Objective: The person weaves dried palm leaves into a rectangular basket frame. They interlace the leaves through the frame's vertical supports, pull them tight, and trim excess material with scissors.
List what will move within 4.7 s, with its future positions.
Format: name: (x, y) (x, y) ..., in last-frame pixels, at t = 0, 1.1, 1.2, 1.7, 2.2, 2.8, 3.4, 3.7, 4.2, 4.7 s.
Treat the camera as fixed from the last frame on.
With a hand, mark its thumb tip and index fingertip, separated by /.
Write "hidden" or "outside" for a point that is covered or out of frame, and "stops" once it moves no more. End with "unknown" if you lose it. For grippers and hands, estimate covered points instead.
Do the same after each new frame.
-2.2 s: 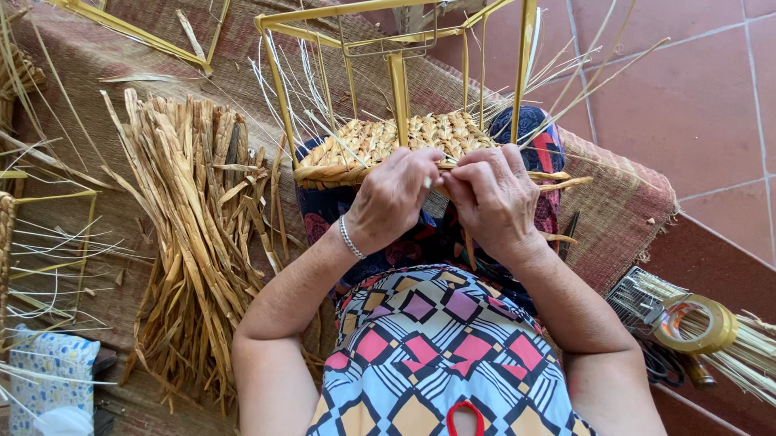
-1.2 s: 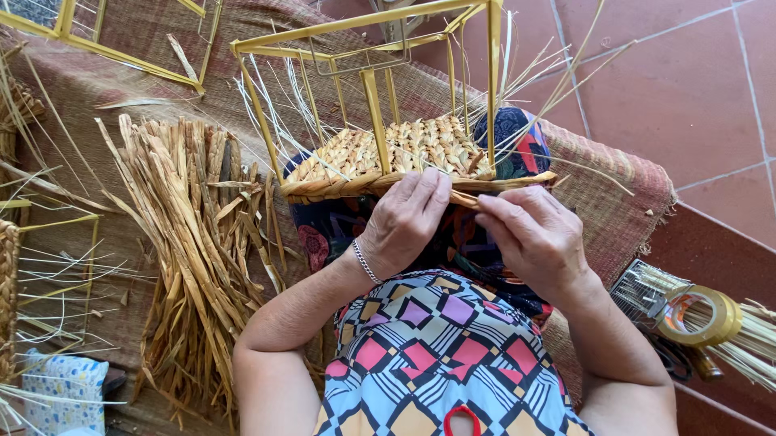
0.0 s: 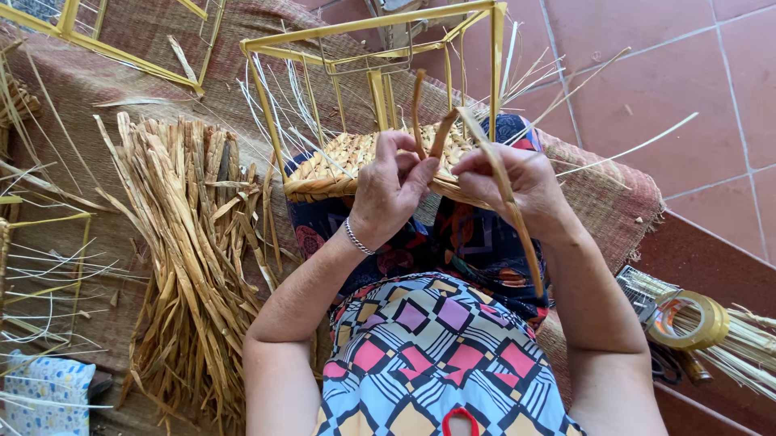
small bunch of dried weaving leaves: (467, 163) (472, 190) (466, 188) (483, 203) (491, 205) (476, 194) (480, 180) (485, 187) (476, 199) (476, 200)
left hand: (433, 159)/(417, 147) (453, 167)/(448, 161) (456, 164)/(452, 151) (460, 172)/(463, 141) (476, 167)/(464, 163) (473, 169)/(459, 162) (463, 198)/(463, 180) (470, 183)/(461, 164) (461, 185)/(448, 176) (468, 159)/(449, 153)
right hand: (458, 185)/(454, 170) (473, 195)/(482, 182) (469, 203)/(479, 190) (511, 173)/(512, 167) (502, 193)/(516, 185) (488, 210)/(483, 192) (504, 152)/(507, 147) (490, 161)/(485, 158) (473, 184)/(482, 163) (487, 188)/(500, 180)

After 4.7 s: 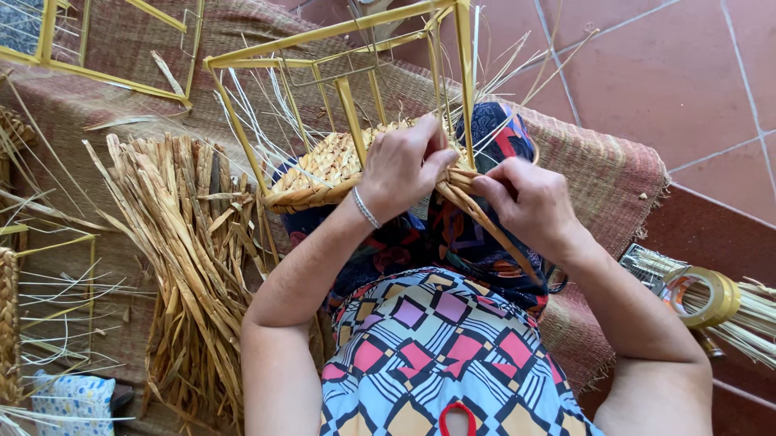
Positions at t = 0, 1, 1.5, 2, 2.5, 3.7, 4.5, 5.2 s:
rectangular yellow basket frame with woven base: (352, 109) (347, 103) (345, 109) (347, 108) (375, 106) (323, 115) (279, 143) (343, 116)
small bunch of dried weaving leaves: (467, 194) (473, 175) (472, 175) (485, 188) (497, 201) (465, 187) (446, 190) (484, 198)
single long dried leaf strip: hidden hidden hidden hidden hidden (214, 219) (564, 205) (581, 152)
left hand: (455, 152)/(435, 148) (434, 157)/(432, 142) (451, 160)/(437, 134) (453, 168)/(459, 147) (476, 189)/(478, 181) (212, 255)/(215, 248) (390, 176)/(390, 162) (440, 171)/(441, 170)
right hand: (475, 181)/(488, 171) (484, 157)/(494, 146) (481, 154)/(480, 144) (472, 145)/(464, 129) (525, 182)/(527, 156) (531, 189)/(527, 184) (658, 120)/(668, 111) (475, 165)/(477, 158)

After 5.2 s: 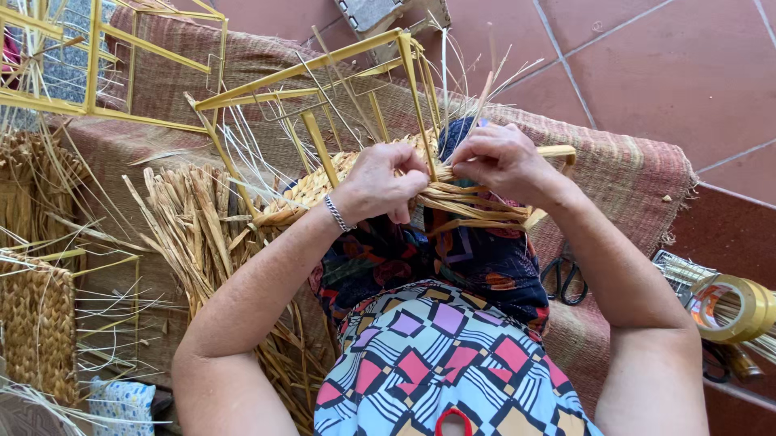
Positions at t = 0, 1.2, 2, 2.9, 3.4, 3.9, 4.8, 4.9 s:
rectangular yellow basket frame with woven base: (333, 133) (315, 119) (287, 88) (404, 41) (420, 93) (415, 97) (403, 100) (406, 94)
small bunch of dried weaving leaves: (473, 203) (460, 160) (388, 81) (364, 145) (416, 154) (374, 174) (377, 179) (389, 175)
single long dried leaf strip: (555, 153) (507, 224) hidden hidden hidden hidden hidden hidden
left hand: (421, 178)/(423, 178) (419, 149)/(403, 161) (294, 82)/(288, 92) (267, 148)/(271, 153) (330, 170)/(323, 166) (336, 179)/(341, 164) (354, 187)/(347, 179) (344, 185)/(342, 172)
right hand: (457, 171)/(458, 164) (476, 156)/(478, 137) (462, 94)/(471, 93) (549, 30)/(569, 16) (542, 89)/(559, 58) (354, 163)/(329, 150) (366, 176)/(362, 170) (386, 166)/(386, 163)

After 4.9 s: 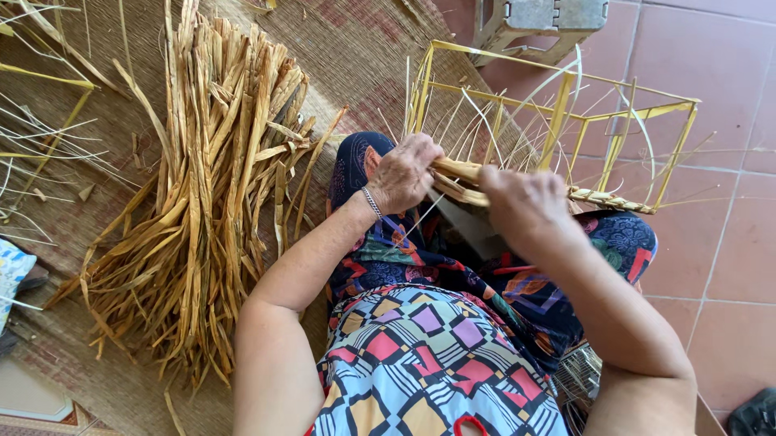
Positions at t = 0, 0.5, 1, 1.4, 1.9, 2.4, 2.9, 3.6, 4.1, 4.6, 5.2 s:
rectangular yellow basket frame with woven base: (548, 131) (550, 129) (550, 130) (552, 133) (554, 137) (558, 138) stops
small bunch of dried weaving leaves: (461, 182) (441, 191) (447, 173) (448, 179) (440, 182) (471, 201) (473, 183) (495, 187) (472, 195) (460, 209) (462, 213)
left hand: (429, 169)/(437, 156) (418, 168)/(433, 147) (434, 173)/(429, 159) (433, 175)/(429, 165) (432, 162)/(426, 157) (440, 148)/(439, 137) (430, 177)/(456, 163) (444, 175)/(462, 161) (458, 172)/(456, 160) (461, 163)/(460, 148) (463, 163)/(465, 149)
right hand: (495, 183)/(495, 180) (455, 230)/(450, 212) (447, 184)/(471, 177) (450, 169)/(469, 163) (450, 178)/(465, 181) (496, 193)/(504, 191) (481, 197)/(492, 189) (511, 182)/(543, 190) (479, 184)/(499, 186) (470, 208)/(476, 203) (467, 194)/(473, 191)

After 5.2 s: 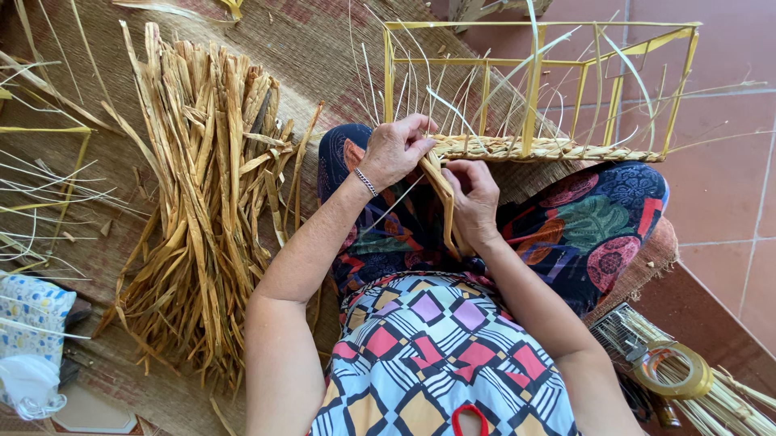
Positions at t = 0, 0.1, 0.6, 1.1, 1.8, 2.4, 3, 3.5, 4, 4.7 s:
small bunch of dried weaving leaves: (441, 191) (441, 191) (445, 204) (446, 208) (453, 197) (445, 176) (441, 173) (433, 167) (448, 146) (449, 157)
left hand: (433, 141)/(432, 125) (432, 140)/(434, 124) (429, 137)/(436, 130) (433, 138)/(427, 114) (433, 141)/(436, 139) (443, 129)/(436, 134) (434, 125)/(437, 133) (437, 126)/(437, 135) (435, 132)/(439, 129) (418, 160)/(443, 122)
right hand: (444, 171)/(450, 167) (442, 175)/(455, 165) (440, 175)/(431, 169) (460, 185)/(459, 185) (462, 106)/(472, 105) (447, 164)/(473, 148) (433, 196)/(426, 186) (435, 179)/(436, 161) (458, 151)/(455, 140) (445, 172)/(439, 158)

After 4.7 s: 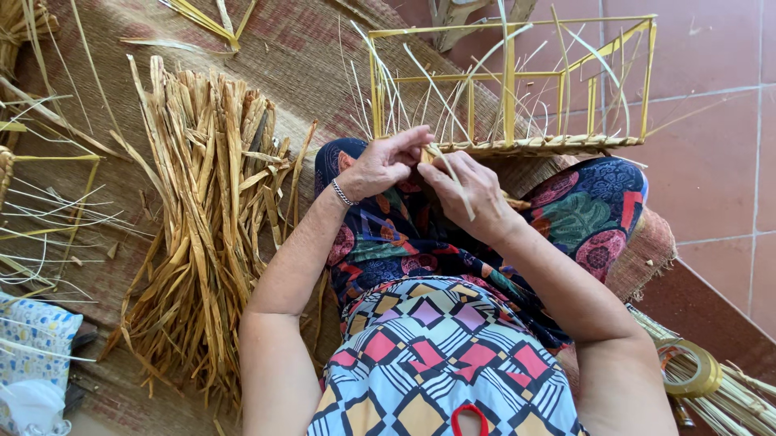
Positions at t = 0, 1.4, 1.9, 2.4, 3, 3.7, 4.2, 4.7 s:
small bunch of dried weaving leaves: (436, 160) (437, 163) (460, 158) (445, 163) (445, 171) (455, 177) (459, 180) (452, 165)
left hand: (409, 166)/(430, 127) (427, 155)/(434, 150) (437, 163)/(440, 131) (431, 158)/(430, 149) (435, 140)/(428, 126) (427, 142)/(438, 133) (434, 147)/(443, 141) (446, 138)/(443, 134)
right hand: (433, 174)/(425, 160) (453, 154)/(447, 133) (479, 145)/(474, 139) (449, 150)/(467, 145) (457, 177)/(462, 163) (489, 185)/(486, 164) (524, 146)/(531, 125) (421, 201)/(436, 175)

